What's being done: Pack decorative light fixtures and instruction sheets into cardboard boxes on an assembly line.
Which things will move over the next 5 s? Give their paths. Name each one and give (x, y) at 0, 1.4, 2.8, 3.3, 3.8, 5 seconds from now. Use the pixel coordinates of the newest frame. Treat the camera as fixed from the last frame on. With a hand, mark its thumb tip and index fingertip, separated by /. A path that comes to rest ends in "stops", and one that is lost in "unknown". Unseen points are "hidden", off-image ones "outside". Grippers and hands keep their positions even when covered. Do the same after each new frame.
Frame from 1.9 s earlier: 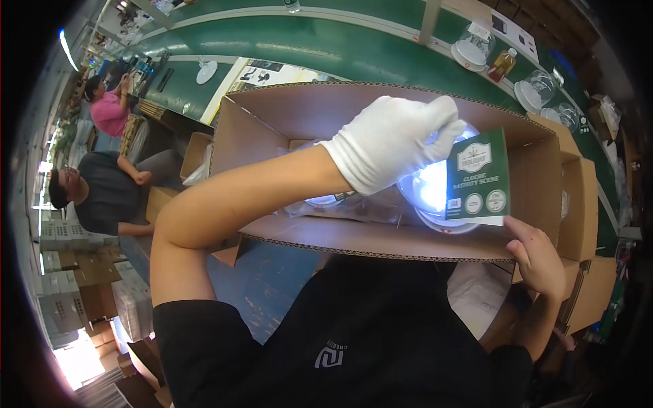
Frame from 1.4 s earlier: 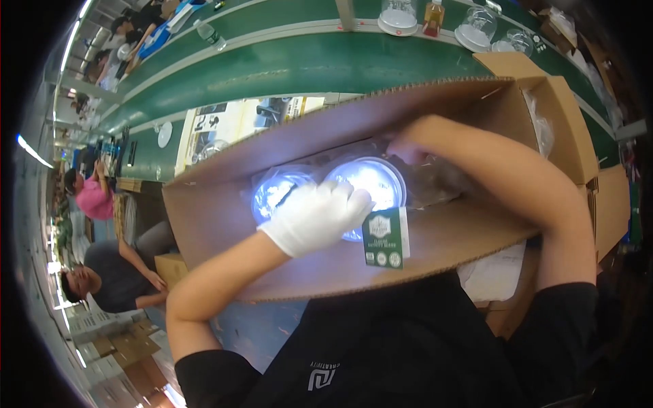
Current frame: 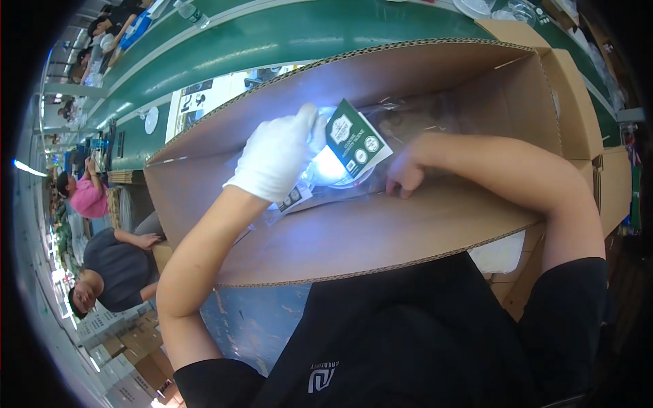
clear dome light with green tag: (335, 155) (355, 146) (354, 153) stops
long cardboard box: (357, 168) (357, 168) (281, 171) (291, 137) (319, 105) (402, 150)
left hand: (317, 122)/(305, 125) (364, 138)/(352, 132) (106, 150)/(136, 126) (210, 122)/(210, 115) (180, 193)/(182, 189) outside
right hand: (407, 199)/(402, 192) (426, 186)/(417, 186) (504, 60)/(488, 15) (490, 49)/(491, 25) (480, 58)/(487, 31) (499, 28)/(490, 19)

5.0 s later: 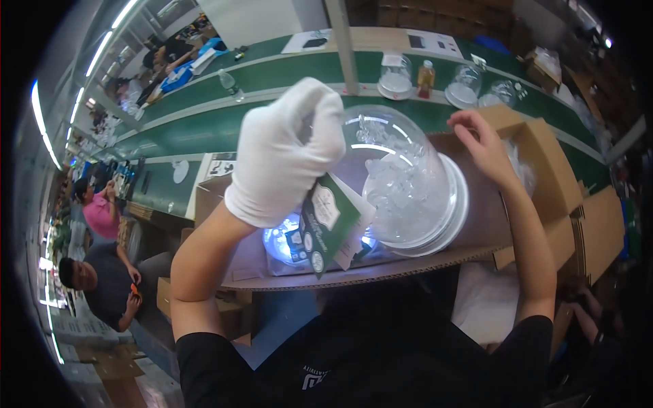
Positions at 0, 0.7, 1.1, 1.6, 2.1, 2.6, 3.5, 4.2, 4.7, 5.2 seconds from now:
clear dome light with green tag: (393, 184) (418, 219) (420, 220) (400, 228) (402, 238) (402, 247) (400, 247) (410, 235) (407, 230) (420, 236)
long cardboard box: (352, 219) (375, 224) (376, 235) (360, 243) stops
left hand: (331, 104)/(330, 117) (423, 202)/(416, 199) (432, 211)/(422, 207) (435, 241)/(427, 233) (436, 256)/(433, 252) (431, 256)/(425, 254) (432, 225)/(428, 224) (436, 213)/(433, 211) (424, 220)/(420, 221) (431, 214)/(412, 218)
right hand: (455, 129)/(451, 122) (451, 155)/(448, 143) (456, 166)/(455, 151) (443, 217)/(439, 212) (434, 203)/(433, 199) (449, 216)/(452, 213) (466, 254)/(462, 247) (451, 212)/(452, 205) (453, 278)/(461, 275) (446, 285)/(451, 284)

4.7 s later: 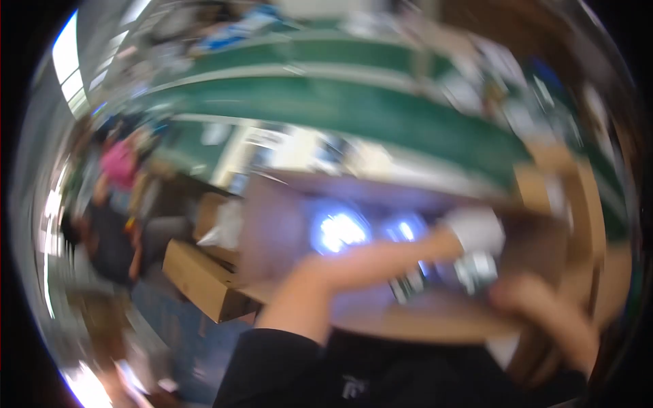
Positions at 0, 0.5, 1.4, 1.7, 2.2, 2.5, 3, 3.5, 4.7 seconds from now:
clear plastic bag: hidden hidden hidden hidden hidden hidden (571, 211) (553, 220) (485, 189)
left hand: (486, 244)/(479, 242) (494, 239)/(475, 239) (487, 251)/(481, 244) (485, 247)/(480, 242) (482, 263)/(490, 257) (469, 262)/(482, 249) (448, 244)/(449, 227) (390, 236)/(381, 217) (328, 217)/(324, 213)
right hand: (493, 303)/(499, 301) (488, 309)/(490, 309) (527, 285)/(527, 277) (533, 258)/(545, 222) (534, 262)/(539, 234) (536, 258)/(538, 234) (573, 231)/(576, 217) (573, 228)/(574, 228) (527, 235)/(525, 221)

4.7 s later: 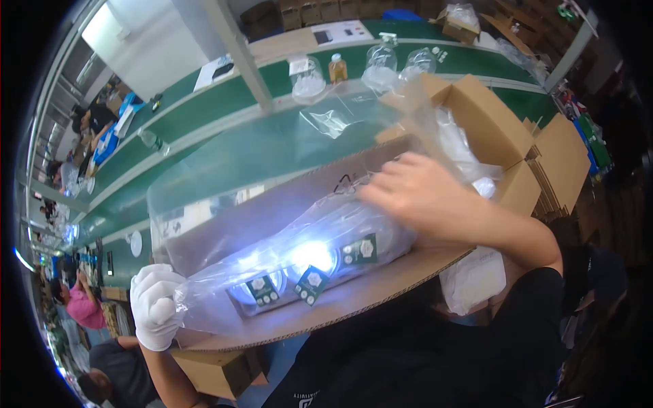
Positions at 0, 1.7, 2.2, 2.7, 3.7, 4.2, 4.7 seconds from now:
long cardboard box: (316, 250) (316, 250) (316, 250) (316, 250) (316, 250) (316, 250) (311, 227)
clear plastic bag: (301, 199) (309, 254) (306, 254) (306, 256) (311, 256) (319, 251) (293, 267)
left hand: (190, 294)/(180, 296) (222, 269)/(224, 265) (227, 272)/(227, 249) (253, 300)/(247, 289) (227, 282)/(217, 264) (190, 321)/(179, 281) (238, 328)/(234, 321)
right hand: (388, 207)/(374, 197) (396, 238)/(374, 207) (405, 241)/(378, 205) (399, 245)/(372, 214) (416, 256)/(421, 240) (371, 318)/(372, 284) (294, 307)/(306, 278)

